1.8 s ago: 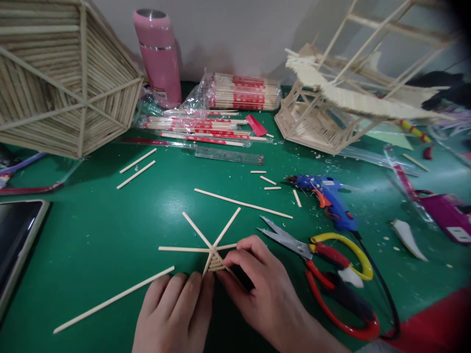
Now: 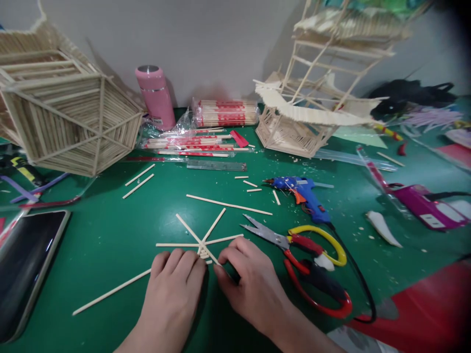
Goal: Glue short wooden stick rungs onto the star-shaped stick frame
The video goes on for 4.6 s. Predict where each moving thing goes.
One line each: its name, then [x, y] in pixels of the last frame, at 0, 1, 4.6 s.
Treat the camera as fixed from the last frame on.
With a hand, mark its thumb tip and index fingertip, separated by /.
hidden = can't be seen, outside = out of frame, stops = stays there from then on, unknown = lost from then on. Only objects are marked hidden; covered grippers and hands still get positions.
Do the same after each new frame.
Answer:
short wooden stick rung: [208, 262] [232, 282] hidden
red and yellow scissors: [286, 243] [286, 243] [266, 300]
left hand: [200, 268]/[206, 267] [224, 287]/[237, 293] [220, 299]/[239, 298]
right hand: [222, 265]/[220, 269] [249, 273]/[245, 272] [268, 315]/[269, 303]

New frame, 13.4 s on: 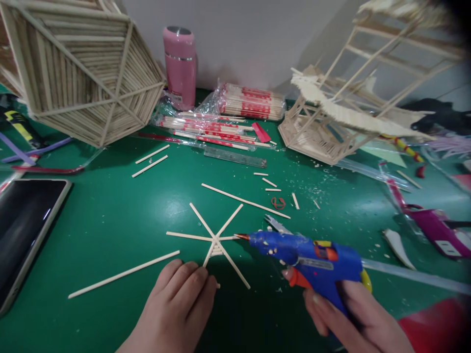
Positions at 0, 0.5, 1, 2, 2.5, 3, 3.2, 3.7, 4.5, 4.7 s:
short wooden stick rung: [217, 285] [218, 286] [219, 287] [219, 284] [218, 255] stops
blue hot glue gun: [316, 263] [325, 229] [331, 207] [333, 210] stops
left hand: [209, 292]/[220, 283] [210, 290]/[221, 284] [207, 300]/[219, 283] [207, 282]/[214, 292] [203, 266]/[207, 265] [203, 265]/[211, 256] [202, 266]/[215, 254] [202, 269]/[215, 256] [201, 268]/[213, 262] [202, 267]/[213, 263]

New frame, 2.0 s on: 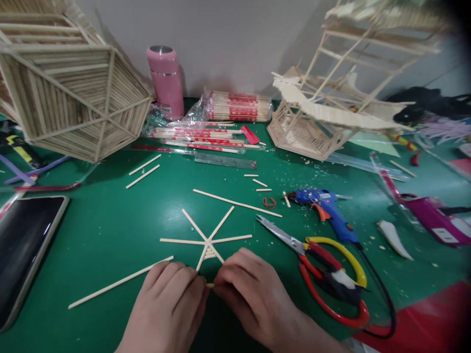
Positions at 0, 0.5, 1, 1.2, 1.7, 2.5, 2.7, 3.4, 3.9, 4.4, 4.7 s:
short wooden stick rung: [210, 285] [209, 258] [207, 256] [209, 256] [210, 257] stops
left hand: [197, 285]/[206, 294] [195, 270]/[199, 268] [194, 268]/[203, 259] [194, 269]/[207, 257] [194, 272]/[207, 259] [193, 272]/[206, 265] [194, 271]/[206, 266] [193, 272]/[204, 263] [196, 270]/[202, 262] [197, 271]/[204, 264] [200, 274]/[207, 265]
right hand: [219, 286]/[216, 291] [222, 256]/[217, 261] [220, 255]/[214, 260] [220, 256]/[213, 261] [220, 257]/[213, 253] [220, 256]/[214, 250] [221, 255]/[214, 247] [222, 259]/[216, 246] [225, 263]/[223, 266] stops

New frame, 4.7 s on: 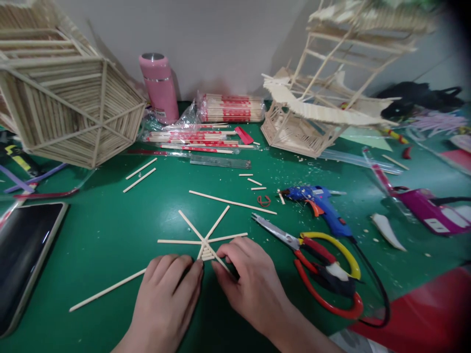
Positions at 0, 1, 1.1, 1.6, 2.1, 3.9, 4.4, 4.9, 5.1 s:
long wooden stick: [120, 283] [120, 283] [120, 283] [120, 283] [120, 283] [179, 332] [149, 329] [121, 327] [132, 316]
right hand: [218, 261]/[219, 265] [218, 258]/[218, 264] [217, 259]/[218, 264] [218, 261]/[216, 265] [230, 260]/[226, 258] [229, 317]/[222, 320] [228, 349]/[224, 352] [327, 261]/[322, 248] [327, 259]/[322, 245]

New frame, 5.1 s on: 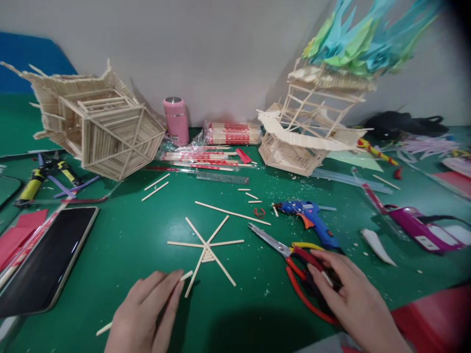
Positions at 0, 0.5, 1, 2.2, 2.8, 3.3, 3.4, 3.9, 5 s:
long wooden stick: [145, 303] [171, 301] [177, 281] [184, 286] [163, 260] [169, 263] [169, 263] [169, 262] [174, 264]
left hand: [177, 292]/[185, 276] [196, 299]/[205, 289] [186, 282]/[192, 271] [189, 279]/[195, 276] [189, 257]/[181, 239] [198, 267]/[188, 241] [198, 266]/[188, 241] [198, 266]/[187, 242] [195, 275]/[185, 241]
right hand: [312, 265]/[310, 254] [216, 295]/[209, 293] [232, 269]/[222, 256] [229, 267]/[221, 262] [228, 265]/[220, 262] [229, 267]/[221, 264] [229, 267]/[220, 264] [229, 265]/[221, 263] [217, 261]/[202, 239]

